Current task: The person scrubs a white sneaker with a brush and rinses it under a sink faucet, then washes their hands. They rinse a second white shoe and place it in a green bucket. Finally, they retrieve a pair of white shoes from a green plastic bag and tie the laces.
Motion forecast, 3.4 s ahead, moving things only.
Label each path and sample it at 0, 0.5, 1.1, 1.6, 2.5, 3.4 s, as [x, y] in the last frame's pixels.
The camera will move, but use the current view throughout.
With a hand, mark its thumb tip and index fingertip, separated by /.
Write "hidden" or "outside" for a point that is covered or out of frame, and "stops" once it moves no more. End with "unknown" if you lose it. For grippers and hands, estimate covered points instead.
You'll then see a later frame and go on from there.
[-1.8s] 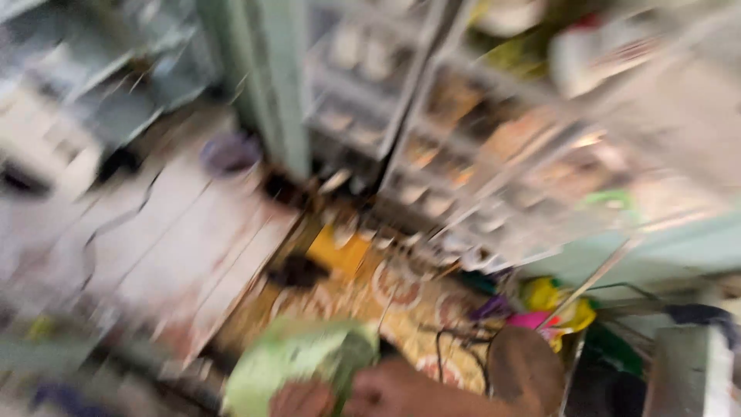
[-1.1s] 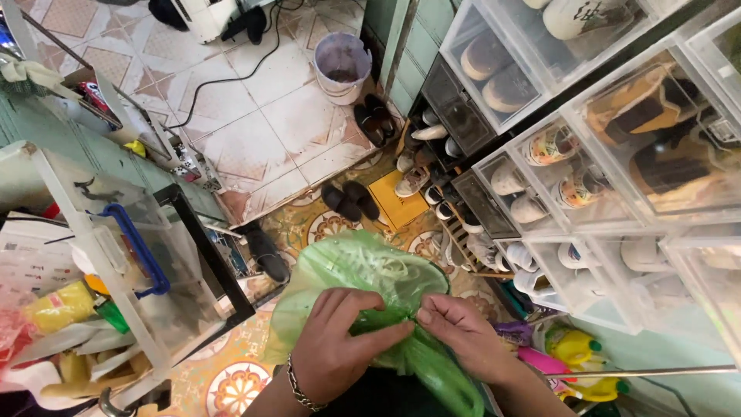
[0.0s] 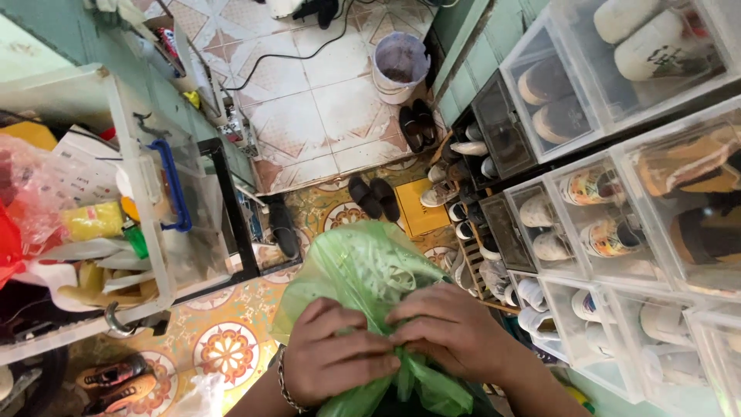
green plastic bag: [365, 295] [357, 327] [323, 310] [334, 322] [335, 326] [320, 327]
left hand: [392, 362]/[396, 358] [364, 278]/[340, 260] [389, 386]/[395, 379] [384, 333]/[380, 327] [375, 331]/[382, 320] [373, 342]/[359, 315]
right hand: [404, 341]/[393, 335] [387, 309]/[393, 319] [402, 307]/[402, 314] [408, 318]/[404, 320] [430, 321]/[411, 284] [373, 346]/[373, 320]

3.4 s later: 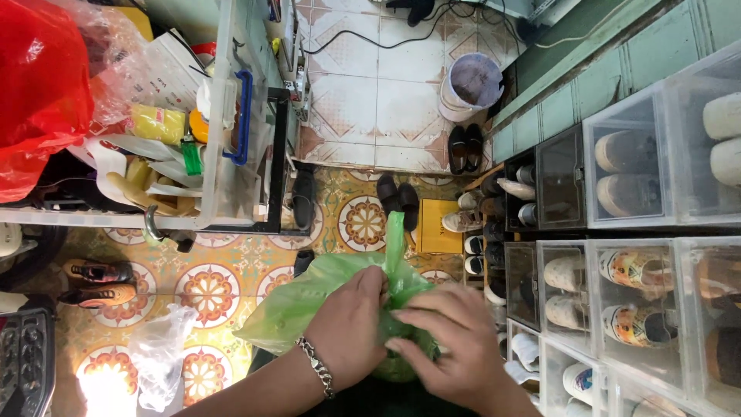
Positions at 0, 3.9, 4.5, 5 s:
green plastic bag: [342, 301] [201, 198] [157, 204] [154, 184]
white sneaker with red mark: hidden [193, 211] [54, 187] [65, 204]
left hand: [382, 335]/[379, 304] [160, 269]/[159, 285] outside/[23, 274] [61, 226]/[66, 219]
right hand: [394, 339]/[400, 314] [325, 139]/[361, 120] [307, 134]/[330, 142] [271, 185]/[295, 181]

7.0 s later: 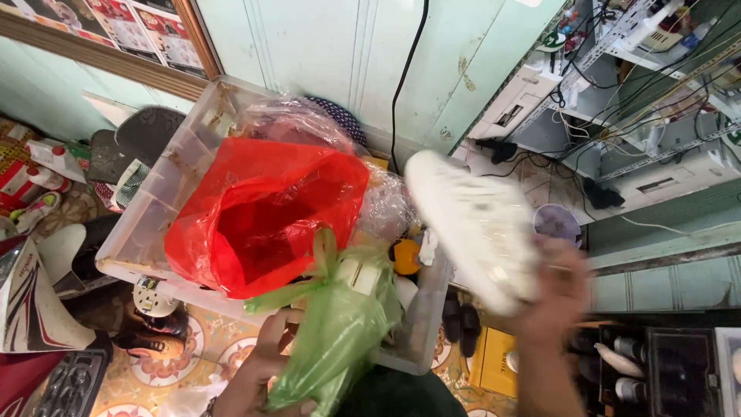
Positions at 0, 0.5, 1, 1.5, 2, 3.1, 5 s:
green plastic bag: [330, 330] [356, 338] [347, 345] [391, 355] [396, 380] [388, 385] [100, 309]
white sneaker with red mark: [475, 232] [404, 238] stops
white sneaker with black heel: hidden hidden hidden [384, 374] [428, 370] [449, 390] [400, 299]
left hand: [310, 390]/[317, 366] [341, 402]/[301, 415] [334, 307]/[310, 265] [366, 339]/[378, 311] [371, 331]/[361, 343] [378, 331]/[380, 335] [327, 351]/[329, 343]
right hand: [554, 259]/[556, 268] [366, 302]/[362, 273] [360, 346]/[363, 274] [405, 337]/[411, 279] [438, 375]/[430, 320] [457, 399]/[449, 318] [400, 355]/[437, 368]

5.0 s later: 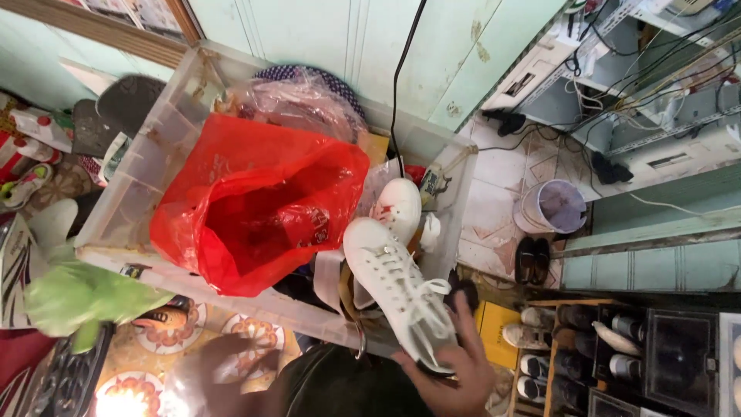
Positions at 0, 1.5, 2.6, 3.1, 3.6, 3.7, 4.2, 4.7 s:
green plastic bag: [87, 299] [187, 305] stops
white sneaker with black heel: [399, 292] [393, 309] [389, 307] [435, 308] [452, 328] [450, 330] [454, 335] [448, 326]
left hand: [322, 350]/[325, 341] [387, 345]/[402, 314] [421, 396]/[417, 359] [436, 382]/[432, 346] [435, 382]/[450, 345] [433, 382]/[451, 345] [440, 377]/[453, 325] [424, 382]/[446, 334]
right hand: [399, 350]/[436, 364] [598, 280]/[597, 283] [412, 342]/[410, 343] [449, 353]/[481, 367] [503, 324]/[496, 334] [501, 329]/[515, 332] [543, 373]/[536, 345] [454, 354]/[444, 338]

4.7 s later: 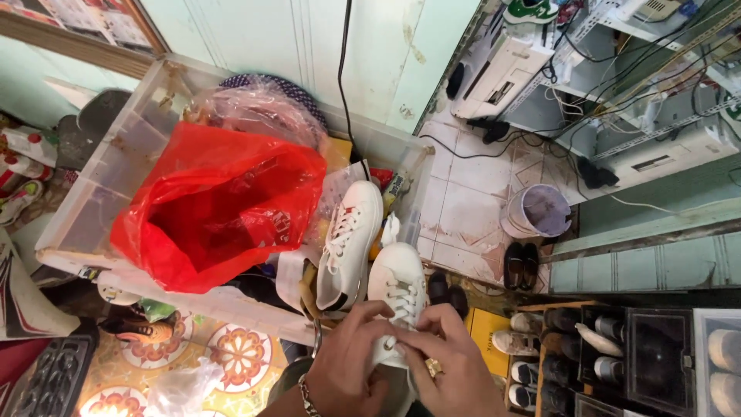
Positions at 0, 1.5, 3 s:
white sneaker with black heel: [396, 319] [389, 335] [389, 327]
left hand: [373, 375]/[393, 326] [368, 382]/[387, 358] [301, 335]/[332, 274]
right hand: [400, 345]/[393, 331] [392, 351]/[402, 353] [411, 359]/[410, 315]

